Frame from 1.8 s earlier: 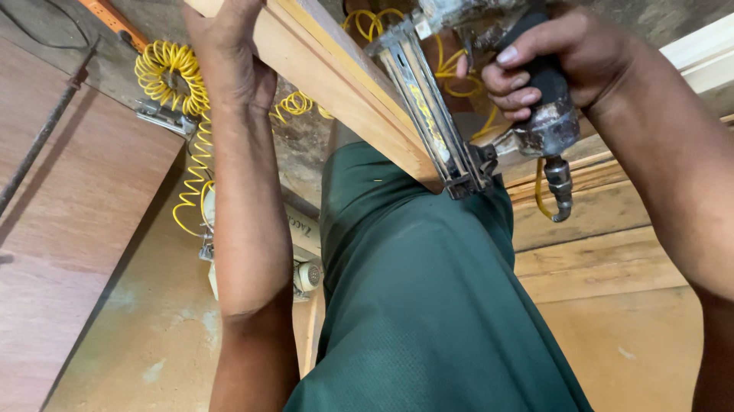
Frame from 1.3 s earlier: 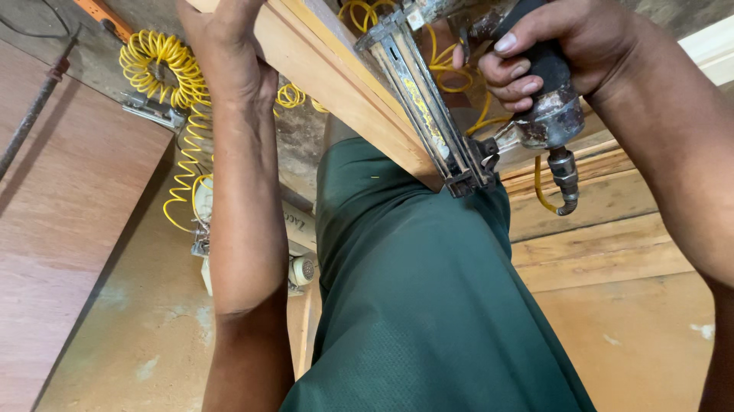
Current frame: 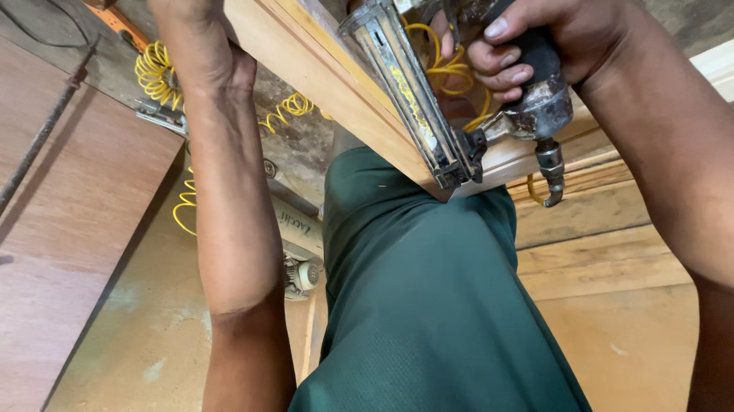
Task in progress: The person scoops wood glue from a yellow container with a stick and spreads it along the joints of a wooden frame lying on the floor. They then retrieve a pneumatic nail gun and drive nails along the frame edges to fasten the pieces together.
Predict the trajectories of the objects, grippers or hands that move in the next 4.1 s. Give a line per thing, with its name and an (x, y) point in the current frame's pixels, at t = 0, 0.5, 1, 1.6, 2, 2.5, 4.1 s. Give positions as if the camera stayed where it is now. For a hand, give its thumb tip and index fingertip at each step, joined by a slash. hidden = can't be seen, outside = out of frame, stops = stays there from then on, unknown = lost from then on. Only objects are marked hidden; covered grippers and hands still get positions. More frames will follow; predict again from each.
pneumatic nail gun: (482, 63) (477, 66) (480, 84) (530, 182) (539, 216) (447, 238) (396, 45)
wooden frame: hidden hidden (325, 85) (344, 79) (332, 56) (337, 48) hidden
right hand: (501, 38)/(452, 55) (487, 47)/(448, 61) (508, 71)/(459, 83) (533, 204)/(497, 185) (534, 238)/(510, 210) (447, 250)/(440, 223) (417, 44)/(374, 44)

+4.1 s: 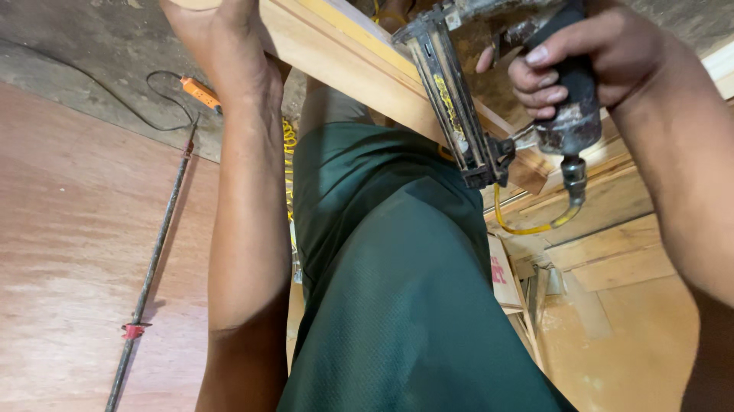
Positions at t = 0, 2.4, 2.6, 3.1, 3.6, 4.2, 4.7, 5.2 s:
pneumatic nail gun: (516, 69) (542, 50) (542, 54) (552, 42) outside outside outside outside
wooden frame: hidden (343, 64) (343, 63) (341, 59) (340, 55) (337, 54) (338, 54) (316, 25)
right hand: (544, 64)/(489, 71) (563, 47)/(515, 73) (565, 55)/(520, 77) (572, 31)/(536, 59) outside/(495, 9) outside/(483, 5) outside/(494, 2) outside

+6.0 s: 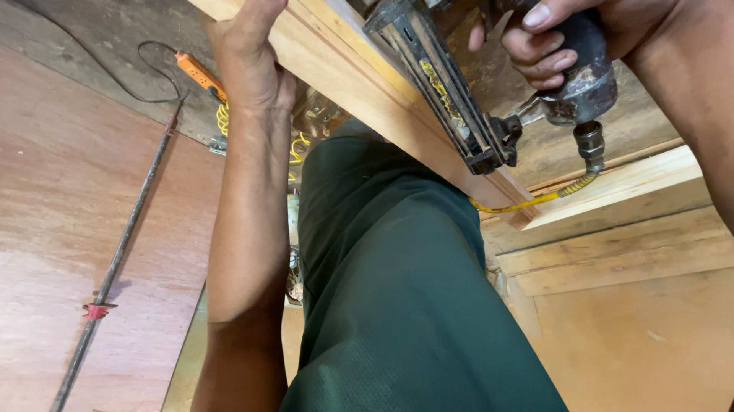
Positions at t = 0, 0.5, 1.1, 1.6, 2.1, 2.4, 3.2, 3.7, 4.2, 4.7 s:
pneumatic nail gun: (510, 55) (511, 51) (508, 52) (514, 53) (532, 85) (500, 94) outside (471, 40) (468, 63) (477, 63)
wooden frame: (367, 82) (365, 81) (367, 83) (367, 83) (320, 27) outside outside (312, 40) (318, 52) (324, 64)
right hand: (537, 39)/(485, 58) (533, 43)/(482, 60) (533, 44)/(483, 61) (545, 41)/(491, 56) (562, 122)/(497, 112) (510, 140)/(455, 121) (503, 36)/(451, 32) (498, 62)/(444, 60) (491, 52)/(447, 55) (491, 57)/(447, 64)

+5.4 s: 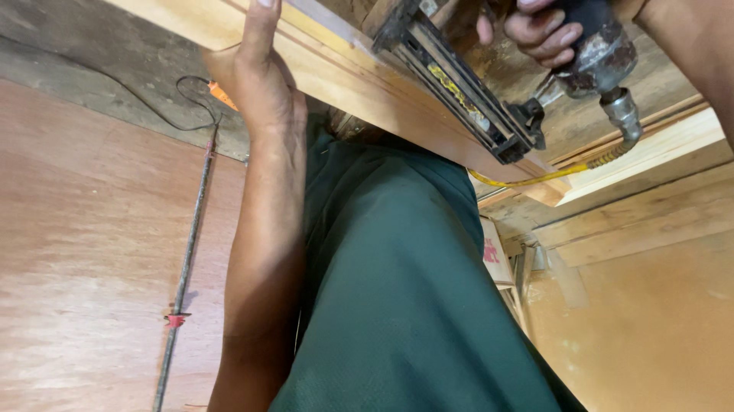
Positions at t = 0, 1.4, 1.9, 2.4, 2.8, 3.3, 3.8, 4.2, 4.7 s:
pneumatic nail gun: (528, 51) outside outside outside (487, 37) (366, 200) (410, 27) outside outside
wooden frame: (361, 82) hidden hidden (310, 44) (244, 2) outside outside outside outside
right hand: (537, 37)/(488, 53) outside outside/(452, 1) (568, 12)/(497, 39) (520, 84)/(459, 90) (372, 237)/(332, 199) (422, 66)/(399, 74) outside outside

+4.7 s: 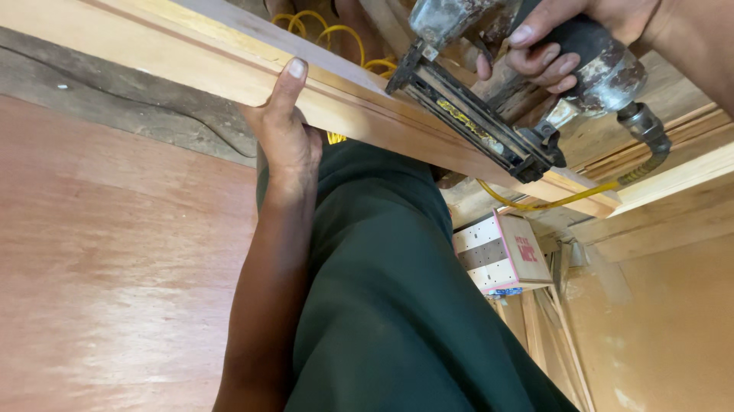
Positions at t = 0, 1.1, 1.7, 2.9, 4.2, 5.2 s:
pneumatic nail gun: (516, 63) (474, 36) (478, 19) outside (436, 45) (419, 15)
wooden frame: (350, 103) (304, 88) (308, 85) (242, 47) (298, 95) (256, 77)
left hand: (298, 69)/(267, 40) (234, 33)/(203, 7) (241, 37)/(211, 11) outside (184, 19)/(172, 6) outside
right hand: (525, 50)/(501, 76) (485, 27)/(453, 60) (483, 8)/(455, 40) (515, 30)/(459, 20) (458, 27)/(423, 54) (444, 2)/(413, 39)

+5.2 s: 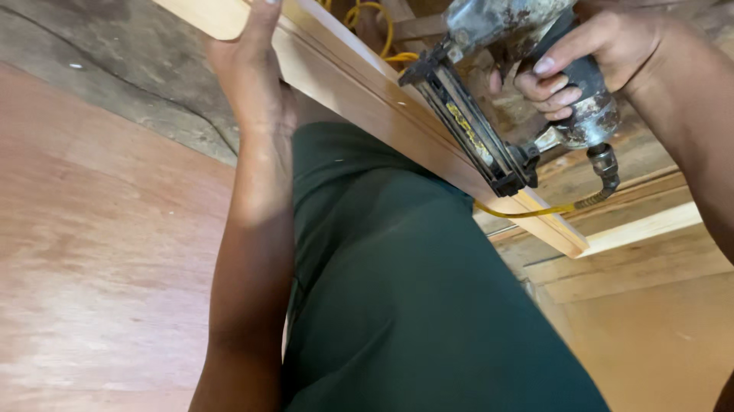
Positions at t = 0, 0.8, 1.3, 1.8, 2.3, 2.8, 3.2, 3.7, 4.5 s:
pneumatic nail gun: (518, 74) (510, 46) (495, 1) (494, 6) outside outside outside outside outside
wooden frame: (367, 97) (355, 88) (324, 50) (319, 56) (293, 19) outside (256, 3) outside outside
left hand: outside (285, 6)/outside outside outside outside outside outside outside outside
right hand: (549, 71)/(502, 90) (532, 30)/(496, 58) outside/(478, 33) outside/(480, 24) outside outside outside outside outside

